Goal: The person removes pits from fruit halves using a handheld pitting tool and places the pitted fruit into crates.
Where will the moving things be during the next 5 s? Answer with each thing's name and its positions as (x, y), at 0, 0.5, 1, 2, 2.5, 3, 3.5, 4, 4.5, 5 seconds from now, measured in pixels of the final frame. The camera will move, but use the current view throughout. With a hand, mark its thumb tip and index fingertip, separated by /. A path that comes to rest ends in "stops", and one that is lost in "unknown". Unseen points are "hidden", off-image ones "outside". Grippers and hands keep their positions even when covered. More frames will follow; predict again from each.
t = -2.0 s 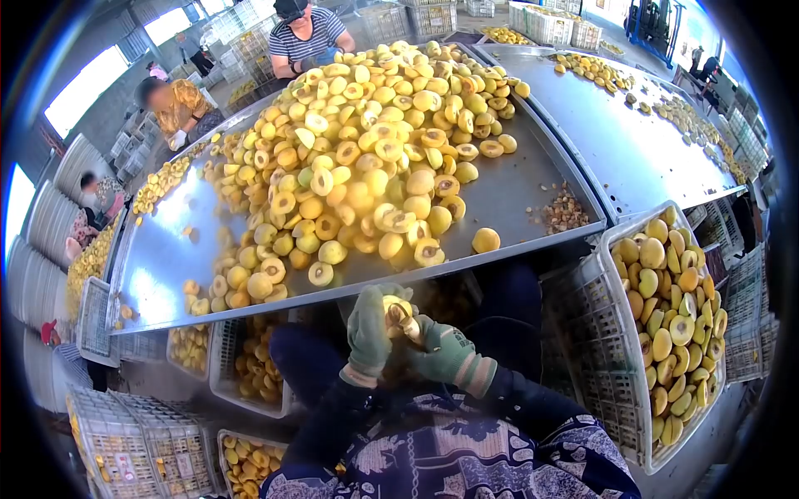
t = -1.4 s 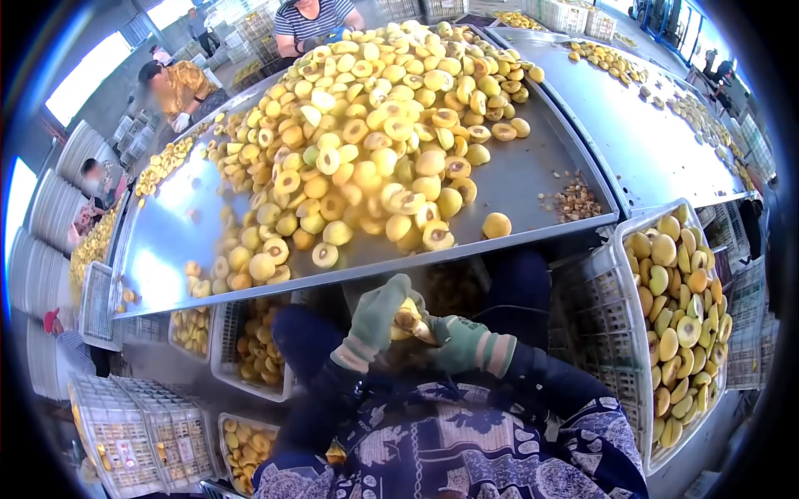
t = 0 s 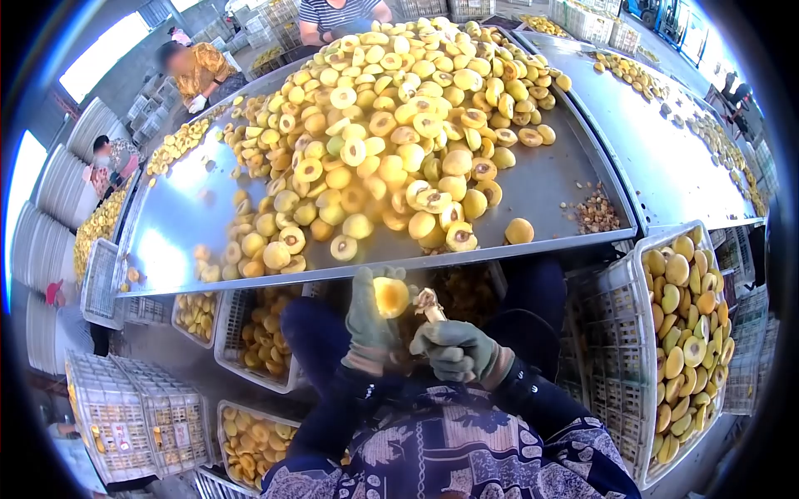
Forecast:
metal pitting tool: (433, 312) (427, 297) (415, 288) (435, 322) (443, 335) (435, 341) (438, 312) (449, 279) (403, 301) (446, 290)
yellow peach half: (343, 247) (341, 243) (373, 265) (426, 312) (430, 322) (431, 320) (346, 293) hidden hidden hidden
yellow peach half: (276, 254) (276, 254) (276, 254) (276, 254) (276, 254) (276, 254) (276, 254) (294, 261) (351, 280) (420, 303)
left hand: (364, 274)/(386, 271) (345, 245)/(327, 240) (397, 273)/(371, 244) (394, 281)/(417, 275) (427, 279)/(441, 288) (419, 293)/(431, 290) (363, 272)/(356, 266) (297, 251)/(276, 238) (328, 255)/(356, 245) (409, 286)/(434, 279)
right hand: (434, 328)/(420, 347) (412, 313)/(414, 317) (397, 300)/(397, 294) (425, 340)/(422, 325) (429, 359)/(421, 352) (434, 357)/(425, 378) (443, 329)/(429, 347) (440, 282)/(432, 291) (386, 316)/(389, 318) (434, 306)/(432, 289)

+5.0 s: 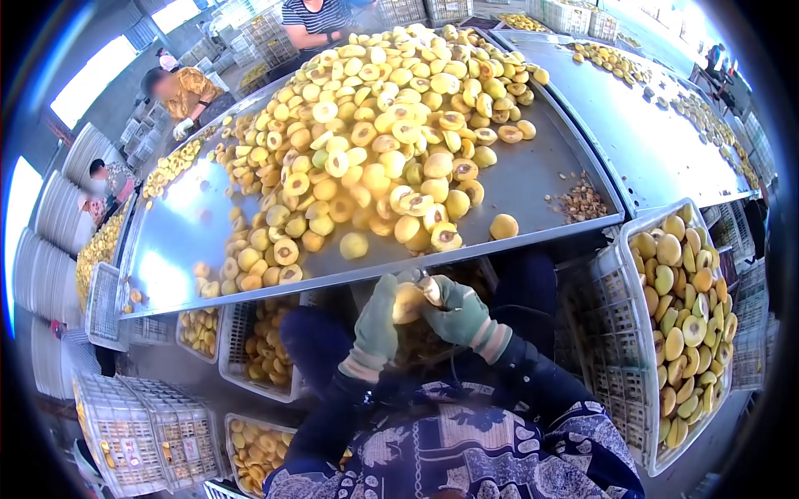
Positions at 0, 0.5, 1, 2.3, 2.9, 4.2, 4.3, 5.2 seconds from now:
metal pitting tool: (429, 288) (428, 317) (428, 330) (431, 305) (419, 306) (435, 326) (439, 325) (425, 301)
yellow peach half: (406, 302) (409, 307) (419, 314) hidden hidden hidden hidden hidden
yellow peach half: (290, 274) (290, 274) (290, 274) (290, 274) (316, 260) (431, 302) (431, 301) hidden
left hand: (392, 286)/(416, 278) (385, 281)/(411, 270) (409, 287)/(422, 282) (254, 289)/(238, 284) (320, 250)/(318, 251) (416, 278)/(430, 271) (412, 280)/(423, 267) (279, 248)/(255, 244)
right hand: (419, 304)/(416, 288) (418, 332)/(413, 314) (414, 348)/(410, 343) (419, 320)/(415, 328) (403, 330)/(406, 331) (436, 346)/(432, 361) (442, 342)/(437, 362) (415, 317)/(412, 326)

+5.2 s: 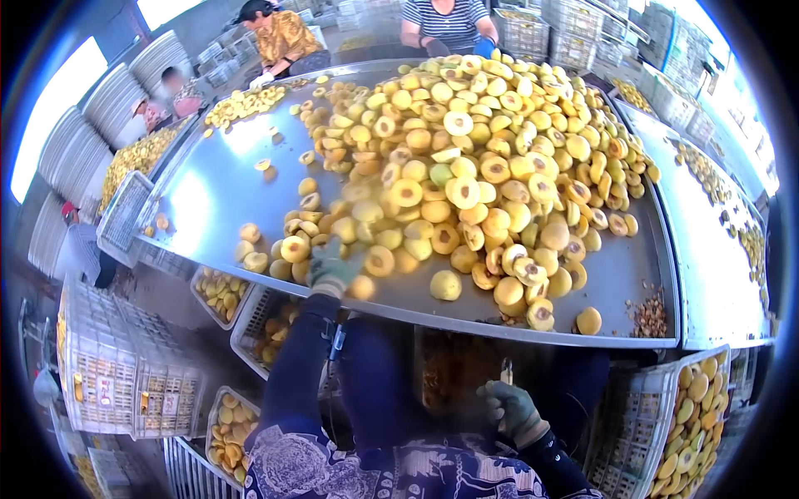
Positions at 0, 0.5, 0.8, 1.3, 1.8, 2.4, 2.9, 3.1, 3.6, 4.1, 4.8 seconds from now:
metal pitting tool: (506, 374) (482, 366) hidden hidden hidden (483, 363) (498, 363) (520, 359) (532, 373) (523, 395) (537, 407)
yellow peach half: hidden hidden hidden hidden hidden (390, 245) (456, 244) (485, 264) (527, 361) (531, 381) (531, 380)
bunch of yellow peach halves: (318, 237) (337, 245) (351, 251) (446, 266) (427, 271) (429, 270) (440, 275) stops
left hand: (362, 255)/(332, 237) (319, 220)/(314, 202) (331, 207)/(327, 198) (429, 245)/(405, 217) (327, 235)/(315, 230) (386, 228)/(389, 224) (460, 242)/(454, 231) (480, 251)/(485, 238) (525, 333)/(541, 332) (530, 354)/(539, 346) (531, 359)/(538, 343)
right hand: (491, 386)/(483, 393) (470, 405)/(465, 388) (473, 367)/(458, 379) (454, 369)/(445, 371) (455, 385)/(458, 370) (463, 395)/(459, 380) (478, 372)/(473, 378) (498, 369)/(495, 369) (519, 387)/(521, 362) (513, 407)/(511, 385) (528, 420)/(516, 442)

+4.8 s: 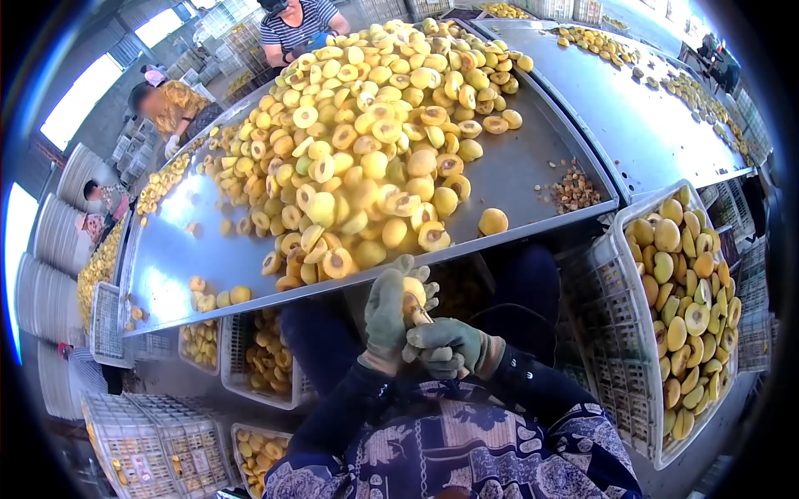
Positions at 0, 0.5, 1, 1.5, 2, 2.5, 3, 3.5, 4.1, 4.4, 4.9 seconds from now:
metal pitting tool: (421, 318) (429, 304) (416, 298) (426, 290) (422, 312) (425, 320) (428, 329) (426, 329) (418, 329) (412, 321) (420, 291)
yellow peach half: (412, 296) (310, 298) hidden hidden hidden hidden hidden hidden hidden hidden hidden
yellow peach half: (337, 262) (337, 262) (338, 260) (408, 282) (408, 298) (414, 305) (412, 316) (411, 318) (409, 316) (409, 305) (248, 303)
left hand: (391, 274)/(407, 260) (297, 282)/(307, 276) (341, 255)/(321, 251) (393, 282)/(406, 272) (385, 270)/(408, 261) (399, 269)/(421, 274) (411, 284)/(424, 282) (405, 283)/(422, 280) (400, 285)/(420, 284) (395, 284)/(397, 272) (256, 289)/(240, 279)
right hand: (416, 333)/(417, 360) (420, 323)/(414, 335) (400, 314)/(403, 322) (406, 291)/(401, 303) (407, 326)/(408, 320) (412, 335)/(409, 323) (419, 353)/(417, 357) (414, 352)/(415, 360) (421, 345)/(413, 366) (419, 332)/(412, 348) (421, 293)/(411, 306)

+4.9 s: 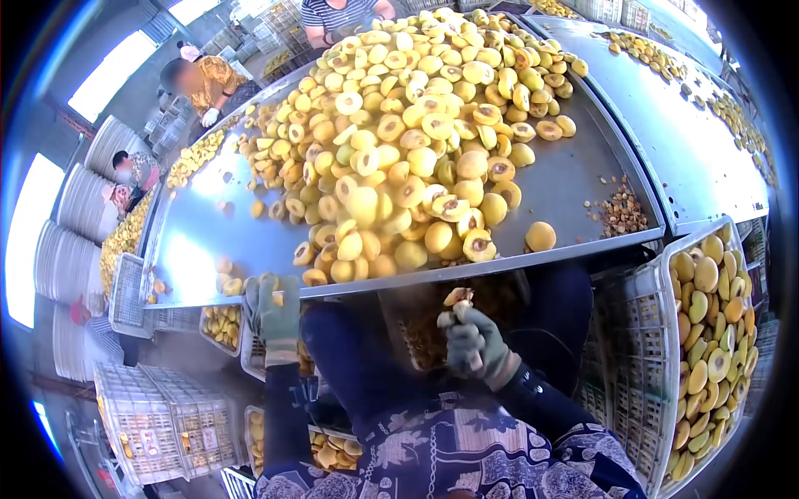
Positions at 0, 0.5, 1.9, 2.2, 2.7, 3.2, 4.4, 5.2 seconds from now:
metal pitting tool: (462, 307) (460, 297) (461, 346) (462, 344) (467, 350) (471, 320) (468, 307) (469, 312)
yellow peach half: (342, 271) (369, 270) (438, 330) (440, 330) (457, 326) hidden hidden hidden
yellow peach half: (382, 267) (382, 267) (382, 267) (382, 267) (382, 267) (382, 267) (390, 255) (428, 314)
left hand: (286, 284)/(271, 273) (364, 269)/(366, 255) (440, 302)/(460, 302) (441, 303)/(461, 299) (453, 307)/(469, 294) (313, 292)/(300, 285) (398, 258)/(385, 247) (410, 294)/(427, 277)
right hand: (462, 308)/(451, 322) (442, 311)/(437, 317) (448, 368)/(443, 364) (446, 367)/(438, 358) (465, 367)/(460, 384) (458, 331)/(450, 346) (452, 318)/(446, 328) (450, 324)/(450, 312)

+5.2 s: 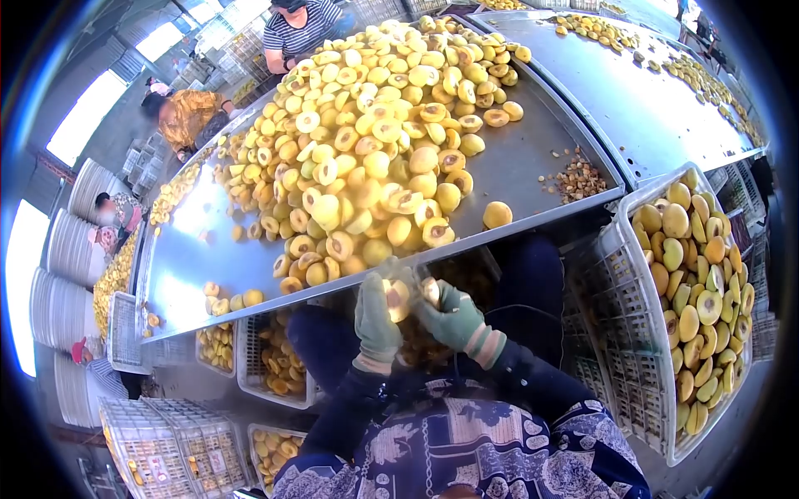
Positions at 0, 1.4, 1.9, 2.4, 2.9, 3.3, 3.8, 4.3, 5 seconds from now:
metal pitting tool: (429, 291) (422, 325) (414, 328) (388, 324) (375, 294) (402, 288) (379, 303) (419, 310) (426, 321)
yellow peach half: (395, 299) (410, 310) (413, 312) (382, 307) (301, 309) hidden hidden hidden hidden
yellow peach half: (291, 286) (291, 286) (291, 286) (291, 286) (291, 286) (290, 284) (359, 291) (402, 300) (417, 307)
left hand: (370, 279)/(386, 263) (393, 285)/(408, 275) (400, 290)/(406, 273) (371, 291)/(364, 274) (291, 292)/(287, 282) (292, 282)/(284, 281) (352, 281)/(359, 277) (373, 273)/(402, 266) (402, 273)/(423, 277)
right hand: (412, 303)/(413, 294) (408, 344)/(411, 351) (421, 341)/(411, 362) (399, 333)/(391, 352) (386, 306)/(377, 326) (388, 301)/(388, 307) (364, 319)/(365, 316) (411, 329)/(405, 312) (420, 340)/(413, 353)

